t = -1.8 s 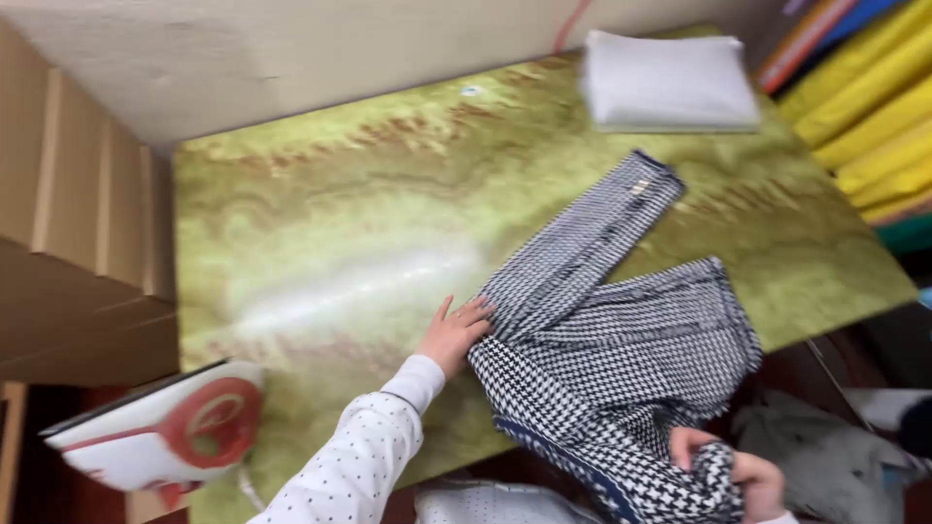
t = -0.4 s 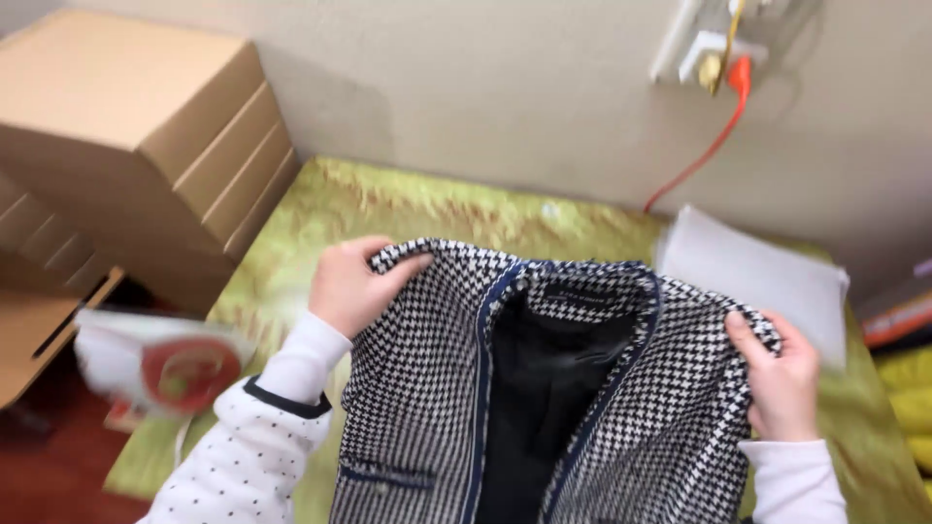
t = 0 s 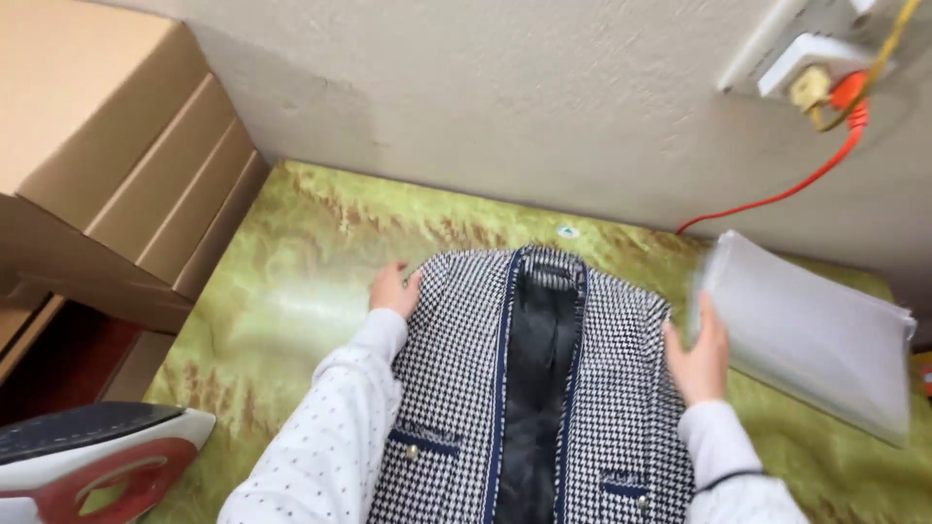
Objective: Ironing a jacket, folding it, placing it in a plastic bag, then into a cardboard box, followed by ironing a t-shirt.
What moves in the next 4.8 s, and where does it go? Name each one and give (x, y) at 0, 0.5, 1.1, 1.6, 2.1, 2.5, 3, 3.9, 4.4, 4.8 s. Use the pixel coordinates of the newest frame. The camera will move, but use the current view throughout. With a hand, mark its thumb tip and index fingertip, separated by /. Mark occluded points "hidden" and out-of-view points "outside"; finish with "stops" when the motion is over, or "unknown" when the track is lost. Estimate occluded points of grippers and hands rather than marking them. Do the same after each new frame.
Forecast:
black-and-white houndstooth jacket: (536, 408) (540, 412) (552, 409) (542, 423) (534, 425) (543, 430) (545, 434) (546, 424) (549, 426) (522, 429)
left hand: (418, 271)/(406, 264) (373, 419)/(375, 417) (395, 443)/(397, 441) (342, 396)/(375, 362) (366, 479)/(355, 465) (391, 510)/(375, 503) (386, 502)/(375, 506) (322, 305)/(333, 317) (350, 284)/(334, 292) (284, 305)/(307, 294)
right hand: (667, 322)/(700, 295) (618, 469)/(626, 435) (628, 458)/(632, 427) (624, 457)/(628, 426) (634, 477)/(640, 442) outside outside outside/(471, 483) stops

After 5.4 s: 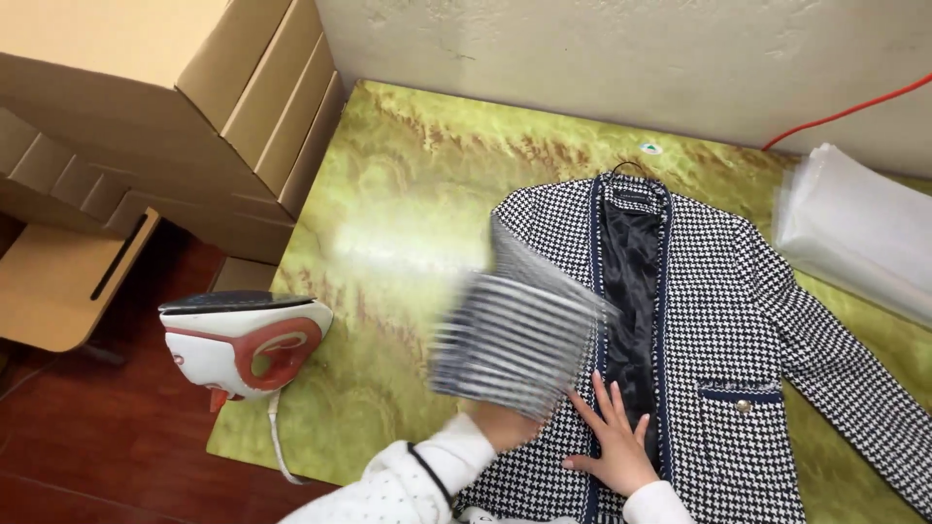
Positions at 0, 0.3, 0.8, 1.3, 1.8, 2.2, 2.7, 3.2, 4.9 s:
black-and-white houndstooth jacket: (633, 357) (641, 361) (644, 360) (649, 352) (656, 323) (656, 323) (656, 323) (656, 323) (707, 374)
left hand: (538, 376)/(519, 327) (539, 448)/(570, 416) (528, 233)/(532, 231) (570, 221)/(563, 209) (575, 288)/(563, 246) (585, 234)/(561, 192) (590, 211)/(563, 171) (574, 341)/(571, 297) (604, 367)/(610, 393)
right hand: (563, 465)/(569, 386) (700, 487)/(680, 480) (603, 424)/(621, 411) (633, 470)/(642, 475) (560, 370)/(586, 333) (528, 366)/(550, 323) (583, 465)/(601, 419) (572, 334)/(589, 304) outside/(702, 466)

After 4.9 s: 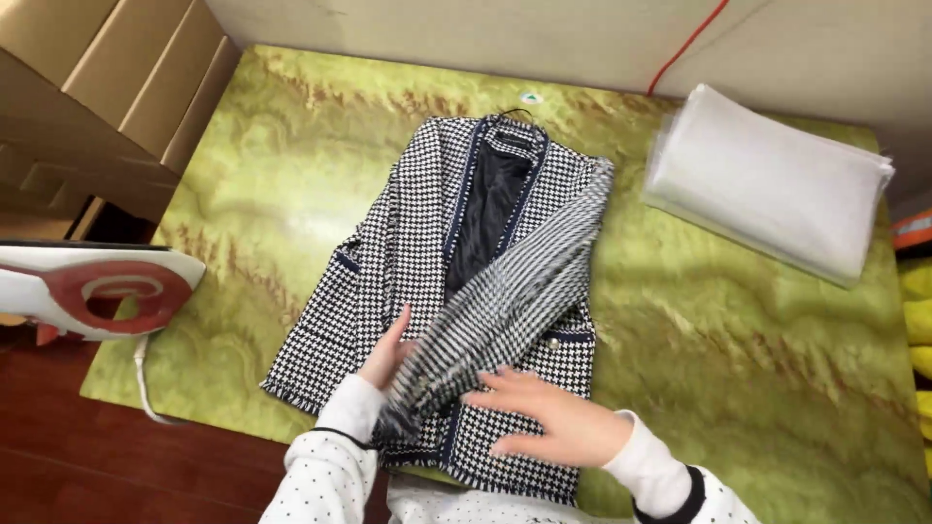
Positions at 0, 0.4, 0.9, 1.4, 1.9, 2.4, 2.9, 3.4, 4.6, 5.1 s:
black-and-white houndstooth jacket: (473, 306) (465, 306) (488, 314) (488, 323) (491, 320) (492, 325) (490, 306) (496, 276) (472, 271) (469, 286)
left hand: (414, 310)/(448, 341) (434, 347)/(411, 341) (434, 376)/(435, 368) (419, 406)/(410, 398) (419, 415)/(409, 412) (404, 392)/(396, 406) (363, 265)/(340, 258) (433, 149)/(418, 153) (325, 273)/(344, 260) (362, 280)/(337, 247)
right hand: (497, 450)/(467, 393) (533, 367)/(518, 349) (562, 335)/(560, 322) (616, 273)/(625, 249) (593, 235)/(617, 209) (614, 265)/(651, 226) (599, 242)/(613, 217) (608, 157)/(618, 186) (621, 290)/(606, 275) (569, 294)/(588, 270)

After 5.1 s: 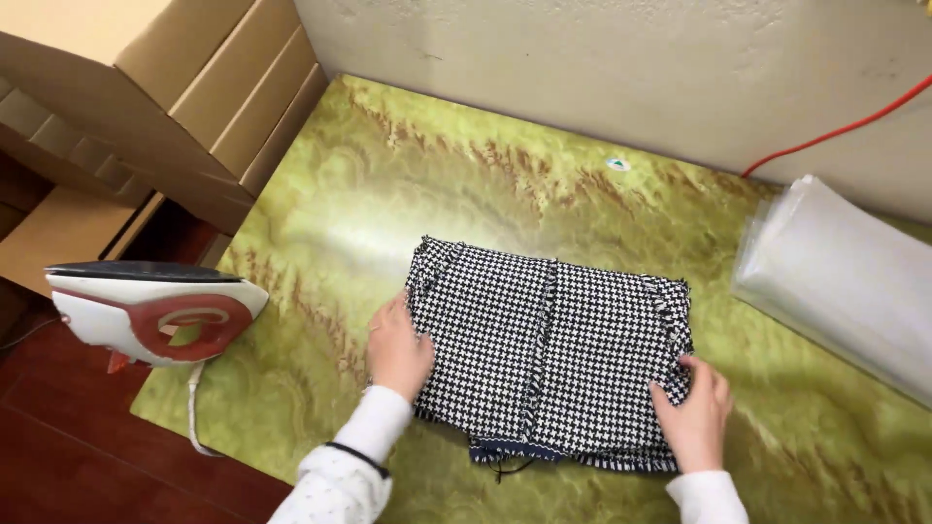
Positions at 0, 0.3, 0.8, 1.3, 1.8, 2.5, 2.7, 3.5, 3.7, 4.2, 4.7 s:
black-and-white houndstooth jacket: (542, 357) (537, 348) (537, 348) (537, 348) (540, 368) (617, 416) (612, 418) (597, 448) (591, 443) (593, 444) (585, 447)
left hand: (429, 333)/(408, 295) (529, 288)/(526, 249) (466, 266)/(448, 228) (464, 348)/(452, 305) (428, 390)/(411, 370) (542, 367)/(517, 336) (547, 353)/(513, 324) (521, 391)/(492, 384) (517, 382)/(494, 389) (554, 369)/(547, 340) (569, 407)/(569, 357)
right hand: (649, 382)/(674, 358) (540, 283)/(552, 247) (655, 299)/(683, 275) (608, 388)/(630, 355) (608, 422)/(621, 379) (680, 473)/(663, 459) (715, 466)/(705, 460) (680, 423)/(666, 427) (660, 416)/(667, 413) (528, 435)/(534, 388) (661, 452)/(689, 413)

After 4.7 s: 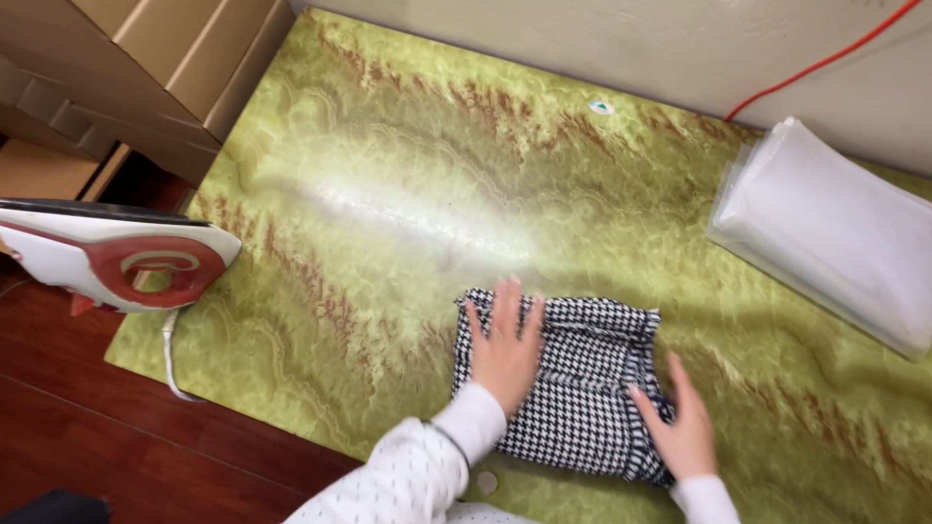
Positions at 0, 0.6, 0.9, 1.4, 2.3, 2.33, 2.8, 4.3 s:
black-and-white houndstooth jacket: (561, 386) (371, 297) (328, 273) stops
clear plastic zip bag: hidden hidden hidden (861, 227) (890, 252) (895, 276) (802, 350) (597, 341)
left hand: (546, 348)/(547, 300) (411, 296)/(395, 272) (526, 315)/(513, 273) (600, 279)/(599, 239) (600, 271)/(599, 233) (600, 271)/(598, 234) (672, 339)/(655, 335) (459, 393)/(445, 389)
right hand: (633, 388)/(662, 353) (472, 335)/(491, 309) (650, 358)/(664, 339) (782, 234)/(798, 227) (828, 283)/(837, 287) (811, 300)/(824, 304) (717, 391)/(724, 380) (796, 303)/(826, 254)

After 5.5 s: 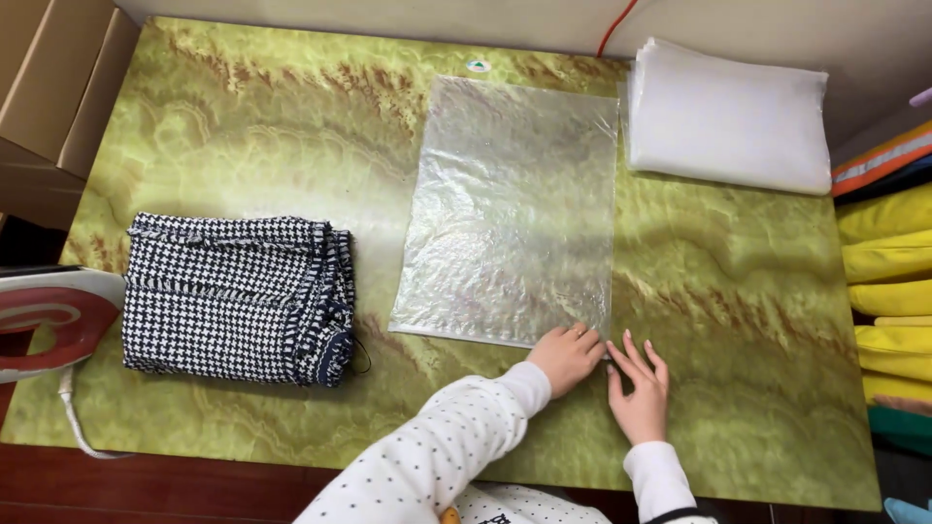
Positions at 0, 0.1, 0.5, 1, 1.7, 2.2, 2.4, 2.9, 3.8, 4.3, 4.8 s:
black-and-white houndstooth jacket: (237, 298) (237, 298) (237, 298) (237, 298) (237, 298) (255, 312) (263, 326) (449, 369) (548, 434) (527, 415) (496, 404)
clear plastic zip bag: (510, 211) (509, 210) (510, 212) (517, 216) (516, 212) (516, 212) (516, 212) (516, 212) (527, 201) (503, 199) (477, 187)
left hand: (589, 358)/(596, 346) (594, 354)/(598, 346) (601, 346)/(602, 348) (464, 339)/(460, 335) (417, 410)/(407, 369) (173, 417)/(205, 405) (147, 388)/(199, 376) (364, 334)/(380, 312) (508, 315)/(516, 303) (515, 329)/(513, 317) (542, 271)/(541, 269)
right hand: (614, 368)/(607, 345) (613, 361)/(611, 348) (610, 358)/(610, 352) (613, 358)/(612, 350) (573, 328)/(600, 281) (215, 283)/(250, 230) (221, 282)/(274, 249) (479, 409)/(481, 394) (596, 475)/(585, 459) (571, 426)/(563, 408) (536, 410)/(559, 369)

